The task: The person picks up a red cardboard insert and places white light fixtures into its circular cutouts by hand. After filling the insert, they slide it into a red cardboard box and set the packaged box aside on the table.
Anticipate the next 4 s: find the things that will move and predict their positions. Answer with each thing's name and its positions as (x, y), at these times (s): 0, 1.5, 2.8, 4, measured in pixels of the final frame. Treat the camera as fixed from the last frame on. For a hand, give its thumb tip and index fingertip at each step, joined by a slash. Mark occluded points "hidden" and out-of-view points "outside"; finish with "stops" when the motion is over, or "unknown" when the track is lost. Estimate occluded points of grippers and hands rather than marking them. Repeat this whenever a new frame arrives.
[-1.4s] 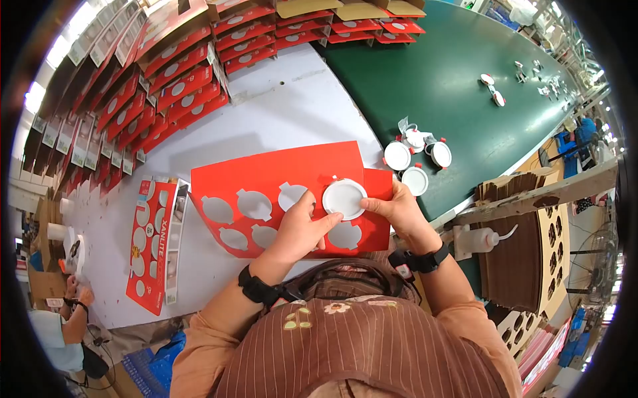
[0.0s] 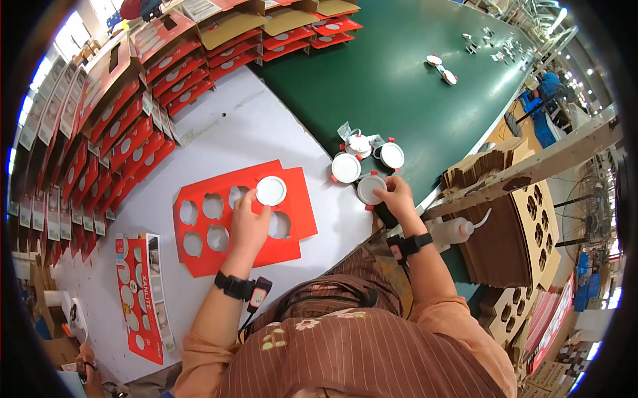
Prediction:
red cardboard insert with round cutouts: (239, 219) (220, 240) (243, 234) (247, 232)
round white light fixture: (271, 191) (265, 209) stops
round white light fixture: (372, 189) (316, 273) (300, 228) (299, 235)
left hand: (264, 206)/(252, 190) (280, 276)/(275, 271) (282, 242)/(272, 232) (293, 245)/(273, 233)
right hand: (374, 191)/(382, 184) (341, 268)/(330, 265) (304, 222)/(312, 218) (309, 230)/(321, 214)

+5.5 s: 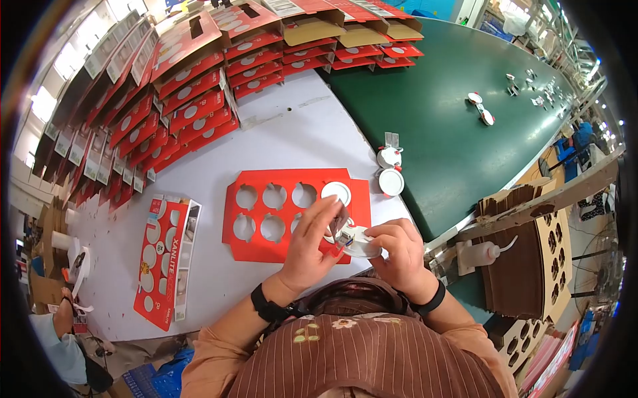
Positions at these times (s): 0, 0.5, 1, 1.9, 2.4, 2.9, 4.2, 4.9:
red cardboard insert with round cutouts: (292, 214) (292, 214) (292, 214) (292, 214) (290, 213) (291, 222) (301, 242) (299, 243)
round white light fixture: (361, 243) (359, 242) (361, 239) (357, 242) (343, 209) (320, 201) (314, 222) (312, 221)
left hand: (342, 242)/(343, 204) (330, 242)/(304, 203) (340, 244)/(330, 220) (351, 248)/(356, 223) (295, 192)/(291, 198) (290, 203)/(285, 212) (307, 231)/(296, 222) (305, 230)/(297, 222)
right hand: (370, 245)/(377, 239) (368, 248)/(374, 240) (357, 248)/(375, 233) (361, 249)/(370, 227) (354, 208)/(354, 207) (330, 198)/(334, 199) (327, 230)/(331, 226) (328, 232)/(332, 231)

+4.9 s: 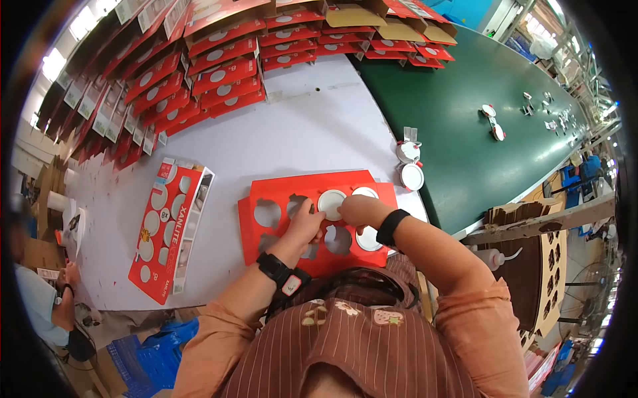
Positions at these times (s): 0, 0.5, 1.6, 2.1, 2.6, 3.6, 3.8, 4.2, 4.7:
red cardboard insert with round cutouts: (316, 225) (310, 221) (311, 198) (311, 198) (311, 198) (319, 207) (318, 202) stops
round white light fixture: (332, 204) (324, 204) (336, 179) stops
round white light fixture: (412, 177) (412, 177) (405, 179) (398, 222) (368, 228) (339, 220) stops
left hand: (325, 212)/(316, 204) (317, 209)/(306, 200) (325, 187)/(321, 160) (374, 225)/(391, 204) (328, 220)/(320, 197) (323, 224)/(318, 221) (326, 224)/(320, 223) (329, 225)/(322, 217) (329, 226)/(321, 218)
right hand: (346, 217)/(349, 217) (352, 229)/(347, 213) (402, 185)/(414, 177) (378, 229)/(396, 206) (376, 225)/(377, 212) (348, 213)/(349, 209) (350, 208)/(348, 206) (350, 211)/(348, 206) (348, 216)/(354, 210)

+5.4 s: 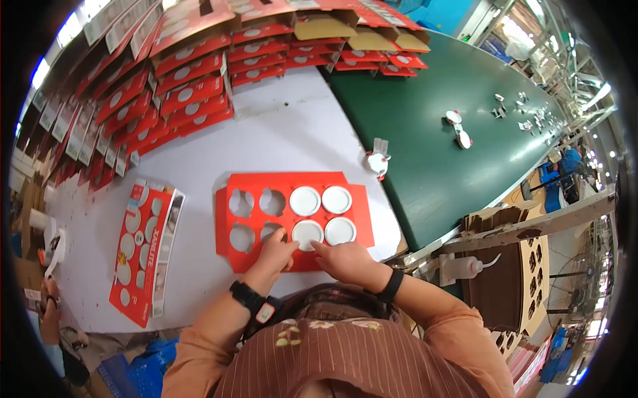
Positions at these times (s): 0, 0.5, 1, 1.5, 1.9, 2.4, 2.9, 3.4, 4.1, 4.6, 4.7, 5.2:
red cardboard insert with round cutouts: (291, 220) (296, 214) (294, 212) (294, 212) (294, 212) (294, 212) (294, 212) (296, 213) (320, 232) (319, 232) (316, 232) (313, 228)
round white light fixture: (376, 163) (374, 161) (398, 163) (379, 228) (372, 244) (362, 241) (358, 240) (343, 223) (305, 214) (301, 220) (299, 219) (293, 220)
left hand: (297, 241)/(291, 236) (302, 242)/(293, 231) (286, 234)/(284, 219) (363, 240)/(366, 204) (358, 252)/(360, 228) (351, 255)/(351, 230) (336, 264)/(339, 231) (263, 197)/(256, 191) (280, 224)/(281, 225) (282, 231)/(280, 228) (288, 233)/(286, 228) (287, 232)/(281, 223)
right hand: (329, 254)/(319, 236) (369, 170)/(381, 149) (395, 169)/(401, 159) (412, 224)/(374, 206) (401, 246)/(373, 230) (368, 251)/(362, 231) (361, 240)/(357, 219) (343, 222)/(340, 211) (309, 214)/(313, 209) (312, 210)/(318, 208) (311, 212)/(317, 207) (313, 235)/(316, 217)

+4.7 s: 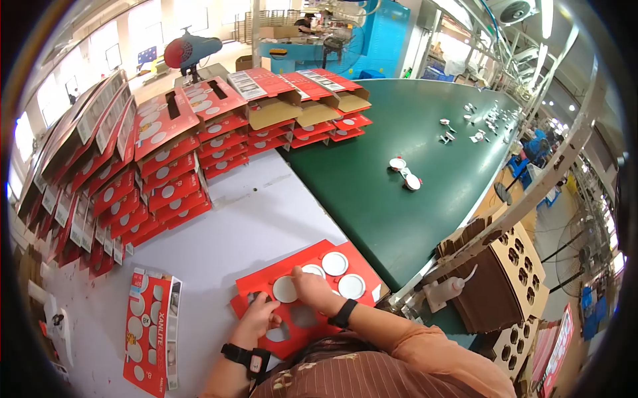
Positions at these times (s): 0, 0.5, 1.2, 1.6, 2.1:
red cardboard insert with round cutouts: (304, 297) (301, 294) (294, 285) (291, 277) (292, 278)
round white light fixture: (286, 289) (281, 290) (271, 272) stops
round white light fixture: (412, 181) (412, 181) (412, 181) (411, 183) (399, 184)
left hand: (277, 302)/(276, 297) (277, 301)/(271, 294) (271, 284)/(267, 283) (265, 279)/(255, 272) (236, 280)/(229, 269)
right hand: (294, 280)/(298, 275) (299, 299)/(299, 283) (350, 233)/(352, 221) (408, 186)/(421, 193) (395, 186)/(401, 187)

